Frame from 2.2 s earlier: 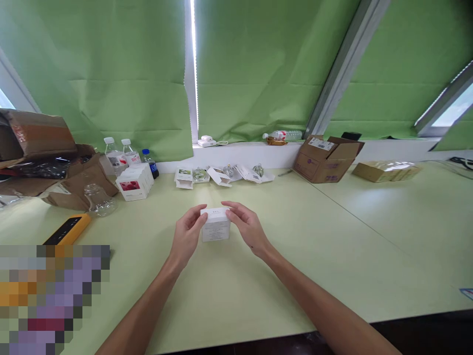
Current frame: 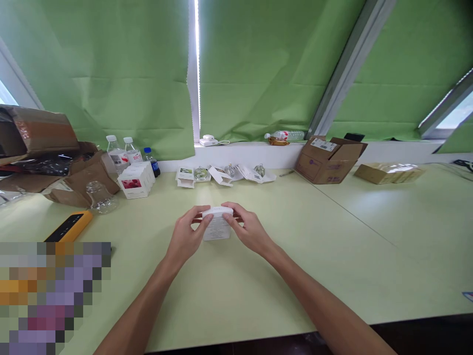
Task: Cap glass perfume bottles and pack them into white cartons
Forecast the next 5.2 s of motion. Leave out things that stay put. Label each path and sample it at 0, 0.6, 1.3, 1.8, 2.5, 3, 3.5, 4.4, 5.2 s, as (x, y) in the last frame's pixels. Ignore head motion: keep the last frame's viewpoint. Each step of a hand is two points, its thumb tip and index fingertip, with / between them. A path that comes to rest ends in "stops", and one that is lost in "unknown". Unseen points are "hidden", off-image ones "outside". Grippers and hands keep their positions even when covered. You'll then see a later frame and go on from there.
right hand: (227, 215)/(221, 209) (230, 214)/(222, 208) (232, 211)/(222, 207) (231, 212)/(223, 207) (230, 211)/(223, 209) (225, 211)/(222, 213) (229, 211)/(233, 208) (226, 218)/(218, 216) (226, 218)/(221, 213)

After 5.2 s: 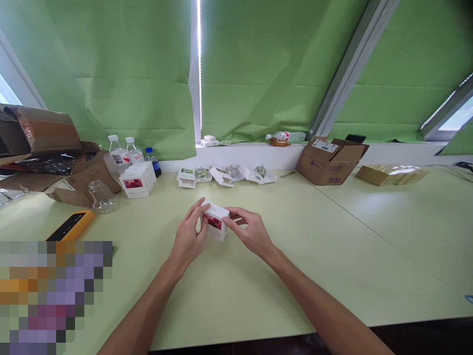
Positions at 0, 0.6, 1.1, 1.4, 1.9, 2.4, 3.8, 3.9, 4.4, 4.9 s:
white carton with red flower picture: (216, 222) (216, 220) (216, 219) (218, 218) (221, 219) (212, 214) (132, 185) (133, 185) (134, 185) (131, 190)
left hand: (207, 219)/(212, 208) (210, 219)/(211, 206) (207, 218)/(207, 203) (212, 224)/(217, 208) (220, 230)/(225, 210) (223, 227)/(217, 207) (145, 197)/(138, 182) (145, 196)/(137, 181) (147, 194)/(135, 179) (175, 192)/(156, 174)
right hand: (227, 219)/(222, 213) (231, 216)/(223, 206) (228, 217)/(227, 201) (226, 221)/(225, 206) (235, 225)/(228, 222) (233, 226)/(230, 223) (229, 232)/(227, 234) (229, 232)/(228, 236) (229, 232)/(227, 235) (229, 232)/(226, 232)

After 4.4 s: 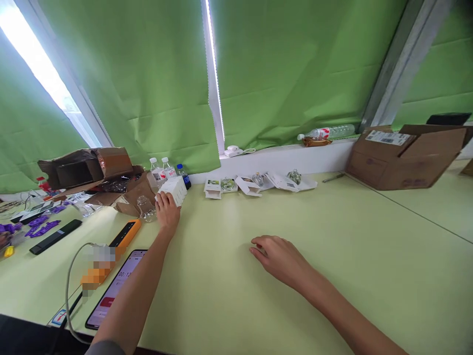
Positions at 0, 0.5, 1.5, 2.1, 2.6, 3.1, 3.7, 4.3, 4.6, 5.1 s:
white carton with green flower picture: (279, 181) (279, 181) (279, 181) (279, 181) (281, 183) (282, 206) (244, 233) (220, 241) (227, 239) (225, 239)
glass perfume bottle: (294, 177) (294, 177) (294, 177) (294, 177) (297, 181) (303, 202) (268, 226) (249, 234) stops
white cardboard insert: (305, 185) (305, 185) (305, 185) (299, 186) (308, 189) (316, 213) (283, 243) (260, 247) (259, 255) (259, 255)
left hand: (178, 206)/(168, 193) (201, 204)/(184, 189) (223, 226)/(219, 217) (223, 224)/(219, 217) (223, 224)/(220, 217) (223, 225)/(220, 217) (216, 221)/(216, 218) (213, 215)/(213, 216) (216, 219)/(216, 219) (219, 228)/(222, 224)
right hand: (255, 247)/(254, 250) (255, 247)/(253, 246) (286, 223)/(283, 222) (301, 198)/(304, 191) (307, 206)/(309, 202) (326, 234)/(315, 229) (285, 273)/(275, 257) (262, 274)/(259, 277) (263, 240)/(268, 244) (243, 239)/(250, 222)

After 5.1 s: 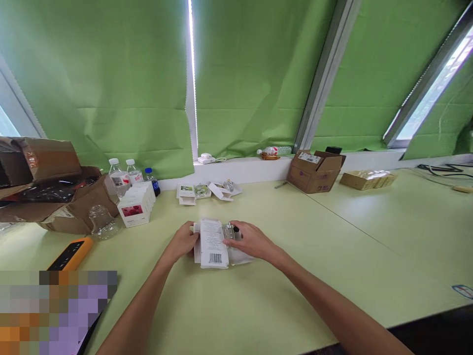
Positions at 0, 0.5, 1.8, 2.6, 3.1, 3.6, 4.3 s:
white carton with green flower picture: (211, 244) (215, 248) (215, 247) (217, 225) (217, 225) (217, 224) (219, 228)
glass perfume bottle: (231, 233) (232, 231) (235, 211) stops
left hand: (201, 234)/(202, 230) (204, 244)/(206, 230) (207, 232)/(204, 240) (208, 224)/(208, 220) (210, 225)/(204, 224) (210, 220)/(208, 213) (209, 219)/(208, 213)
right hand: (226, 242)/(229, 225) (234, 238)/(234, 235) (225, 234)/(236, 246) (226, 227)/(221, 229) (228, 228)/(219, 230) (229, 225)/(224, 225) (230, 220)/(226, 212)

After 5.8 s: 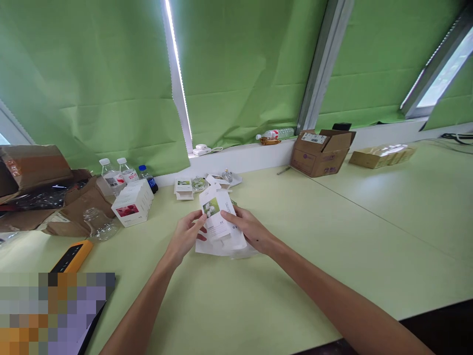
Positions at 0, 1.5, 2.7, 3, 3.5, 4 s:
white carton with green flower picture: (217, 213) (214, 214) (219, 226) (220, 233) (219, 226) (212, 219)
left hand: (208, 215)/(210, 213) (206, 215)/(206, 208) (211, 223)/(202, 199) (215, 233)/(212, 206) (209, 222)/(202, 206) (201, 214)/(196, 200)
right hand: (223, 213)/(217, 212) (225, 213)/(222, 221) (225, 215)/(224, 195) (224, 222)/(217, 206) (227, 213)/(229, 204) (229, 207)/(225, 199)

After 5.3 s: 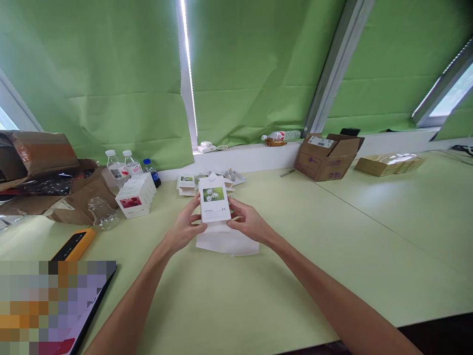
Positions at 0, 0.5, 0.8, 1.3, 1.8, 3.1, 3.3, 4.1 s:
white carton with green flower picture: (214, 201) (216, 202) (214, 201) (215, 201) (214, 203) (217, 211) (217, 212) (211, 203)
left hand: (210, 225)/(203, 191) (208, 227)/(202, 193) (209, 225)/(200, 191) (209, 223)/(200, 192) (206, 216)/(202, 195) (212, 223)/(218, 217) (212, 226)/(217, 222) (207, 221)/(210, 219)
right hand: (229, 223)/(223, 195) (235, 224)/(224, 193) (232, 226)/(226, 192) (226, 229)/(226, 193) (225, 224)/(228, 190) (227, 221)/(219, 219) (226, 224)/(218, 223) (233, 207)/(229, 191)

